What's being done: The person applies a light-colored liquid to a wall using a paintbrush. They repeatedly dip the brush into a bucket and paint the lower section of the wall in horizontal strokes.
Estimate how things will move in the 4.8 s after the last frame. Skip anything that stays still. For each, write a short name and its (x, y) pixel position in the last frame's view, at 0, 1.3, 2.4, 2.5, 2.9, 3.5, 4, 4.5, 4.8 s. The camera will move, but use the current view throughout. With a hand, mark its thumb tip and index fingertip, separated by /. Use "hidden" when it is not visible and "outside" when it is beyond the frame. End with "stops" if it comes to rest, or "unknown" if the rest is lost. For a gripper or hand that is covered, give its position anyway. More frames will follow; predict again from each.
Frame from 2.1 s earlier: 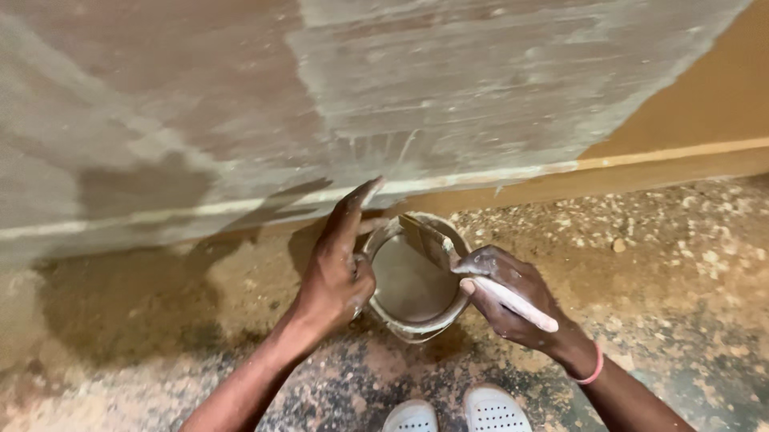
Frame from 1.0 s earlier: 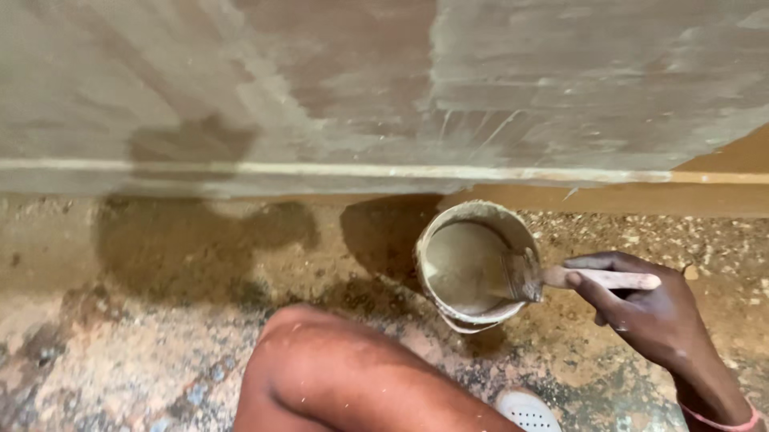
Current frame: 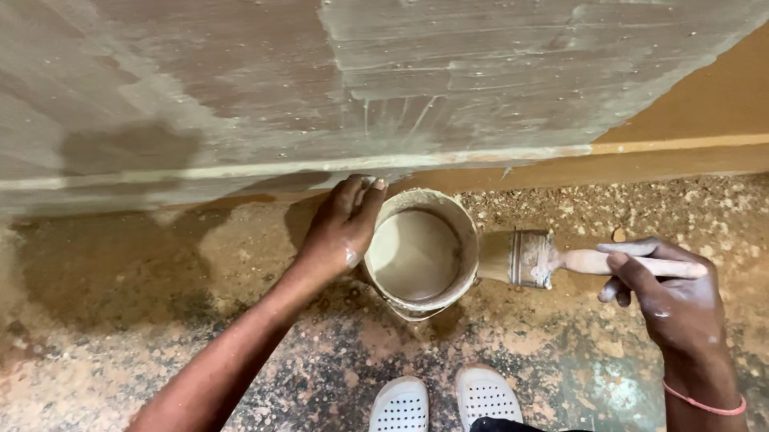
paintbrush with pale handle: (574, 260) (540, 260) (540, 264) (538, 266) (580, 256) (521, 243) (487, 281) (398, 260) (386, 225)
left hand: (381, 188)/(377, 193) (378, 183)/(380, 201) (362, 173)/(377, 191) (369, 173)/(383, 189) (362, 184)/(376, 196) (401, 240)/(356, 199) (392, 234)/(337, 151) (313, 228)/(255, 144) (298, 212)/(220, 112)
right hand: (617, 259)/(607, 253) (541, 252)/(543, 259) (550, 261)/(548, 265) (547, 262)/(544, 267) (593, 253)/(586, 246) (527, 252)/(530, 237) (506, 291)/(491, 295) (410, 287)/(383, 262) (396, 247)/(368, 234)

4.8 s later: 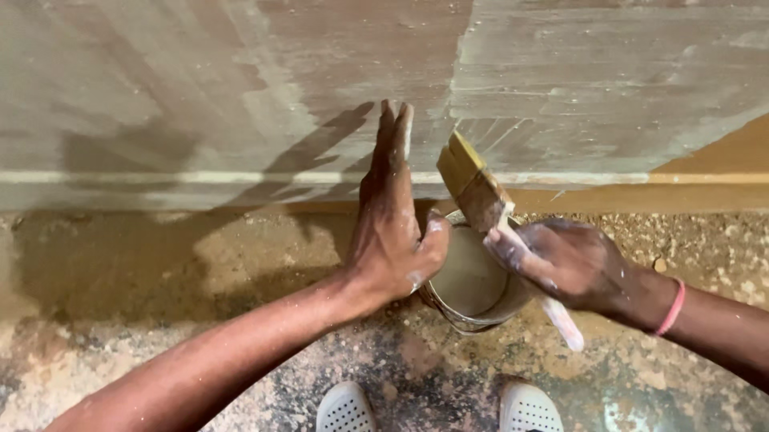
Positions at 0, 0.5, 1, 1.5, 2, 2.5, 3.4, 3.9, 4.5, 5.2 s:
paintbrush with pale handle: (507, 234) (511, 198) (503, 197) (625, 199) (495, 228) (527, 196) (525, 192) (678, 202) (499, 225) (557, 218)
left hand: (434, 216)/(396, 113) (427, 220)/(391, 113) (431, 223)/(400, 115) (427, 226)/(401, 121) (430, 224)/(403, 121) (422, 225)/(392, 122) (422, 218)/(395, 125) (415, 215)/(389, 120) (414, 223)/(388, 131) (418, 227)/(388, 134)
right hand: (511, 257)/(492, 242) (509, 216)/(502, 204) (513, 226)/(492, 209) (614, 217)/(619, 196) (504, 245)/(489, 236) (535, 215)/(517, 198) (521, 208)/(518, 194) (652, 218)/(670, 215) (501, 237)/(493, 232) (543, 227)/(552, 219)

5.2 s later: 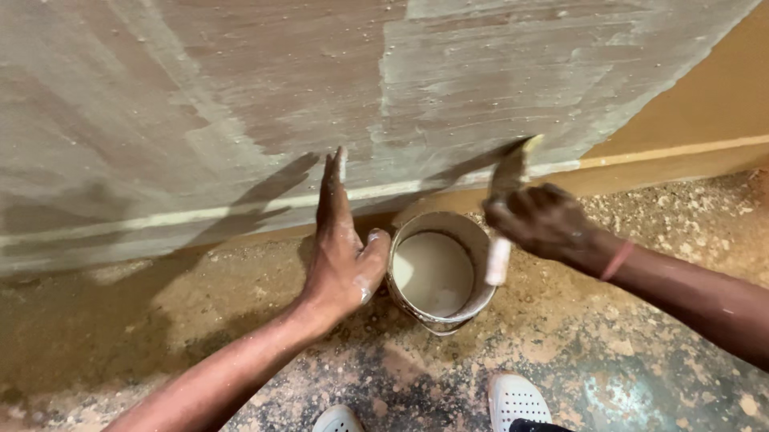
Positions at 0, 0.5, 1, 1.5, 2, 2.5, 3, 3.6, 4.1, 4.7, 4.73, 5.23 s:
paintbrush with pale handle: (505, 204) (399, 239) (548, 212) (445, 238) (456, 207) (485, 237) (571, 205) (478, 213) (636, 182) (490, 184) (508, 183) (527, 251)
left hand: (376, 234)/(331, 151) (329, 240)/(282, 163) (360, 252)/(332, 175) (393, 242)/(348, 166) (388, 247)/(344, 169) (408, 246)/(373, 169) (395, 250)/(356, 173) (397, 251)/(355, 176) (395, 249)/(358, 173) (392, 253)/(353, 179) (391, 254)/(353, 179) (398, 280)/(385, 220)
right hand: (494, 215)/(500, 206) (392, 237)/(394, 236) (549, 222)/(533, 218) (451, 240)/(447, 240) (467, 217)/(456, 213) (485, 237)/(478, 239) (563, 210)/(565, 208) (488, 217)/(485, 215) (606, 179)/(617, 178) (489, 197)/(487, 186) (502, 195)/(502, 182) (508, 262)/(502, 239)

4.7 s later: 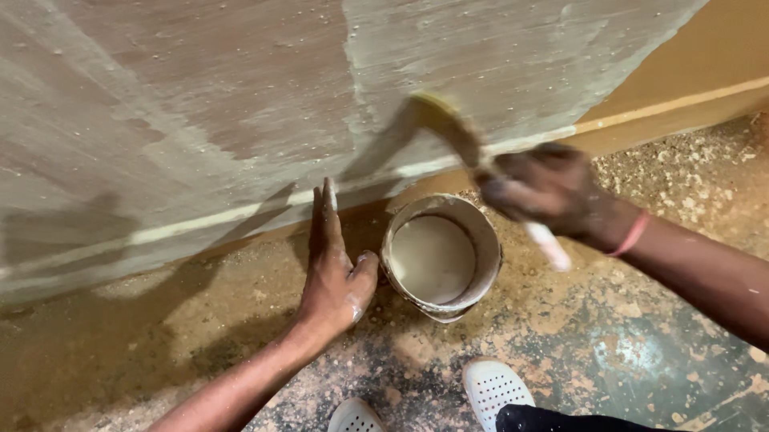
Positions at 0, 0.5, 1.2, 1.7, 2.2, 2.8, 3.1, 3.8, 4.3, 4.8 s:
paintbrush with pale handle: (490, 176) (516, 246) (428, 258) (440, 260) (430, 256) (423, 250) (428, 236) (508, 328) (533, 355) (535, 229)
left hand: (372, 260)/(323, 184) (383, 285)/(366, 223) (375, 300)/(355, 250) (373, 305)/(346, 227) (379, 304)/(349, 221) (385, 310)/(346, 225) (393, 305)/(348, 220) (395, 286)/(339, 214) stops
right hand: (484, 190)/(483, 177) (497, 259)/(490, 235) (426, 245)/(410, 242) (448, 251)/(450, 252) (441, 221)/(436, 212) (432, 270)/(416, 258) (428, 245)/(415, 234) (563, 341)/(517, 343) (590, 392)/(548, 374) (552, 222)/(541, 221)

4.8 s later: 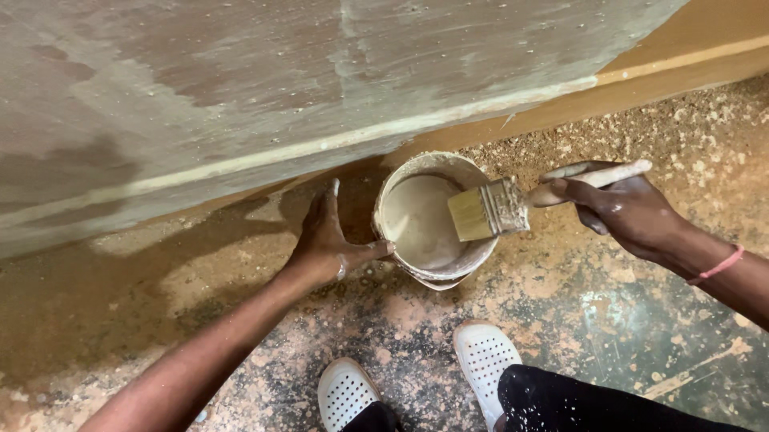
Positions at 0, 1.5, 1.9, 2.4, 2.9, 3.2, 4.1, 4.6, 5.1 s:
paintbrush with pale handle: (543, 196) (557, 198) (574, 188) (551, 203) (550, 216) (542, 220) (445, 160) (555, 159) (402, 178)
left hand: (393, 253)/(331, 180) (393, 255)/(332, 184) (394, 255)/(332, 185) (393, 254)/(331, 185) (392, 256)/(329, 183) (392, 237)/(327, 154) (361, 212)/(294, 141) (363, 211)/(298, 138) (342, 213)/(288, 140)
right hand: (563, 188)/(550, 188) (598, 154)/(577, 199) (608, 148)/(582, 196) (590, 173)/(573, 203) (563, 225)/(567, 225) (546, 238)/(534, 229) (458, 172)/(451, 181) (545, 166)/(538, 179) (407, 186)/(420, 189)

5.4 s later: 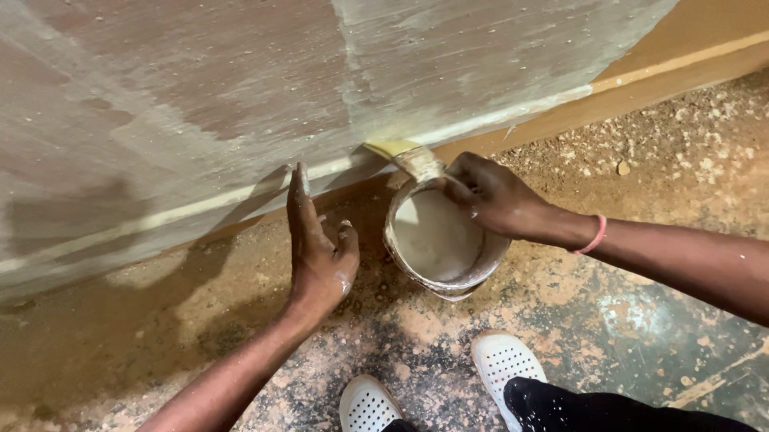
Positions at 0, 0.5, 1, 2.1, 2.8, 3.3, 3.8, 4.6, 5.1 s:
paintbrush with pale handle: (440, 176) (520, 186) (488, 168) (577, 162) (567, 182) (543, 175) (570, 146) (654, 125) (615, 131)
left hand: (346, 231)/(296, 166) (344, 230)/(300, 162) (348, 235)/(303, 165) (362, 235)/(319, 168) (378, 244)/(336, 173) (400, 241)/(361, 162) stops
right hand: (449, 187)/(453, 189) (523, 202)/(515, 209) (494, 176)/(488, 183) (580, 173)/(564, 181) (574, 186)/(558, 196) (554, 179)/(540, 193) (579, 153)/(563, 164) (659, 125)/(623, 133) (630, 142)/(600, 148)

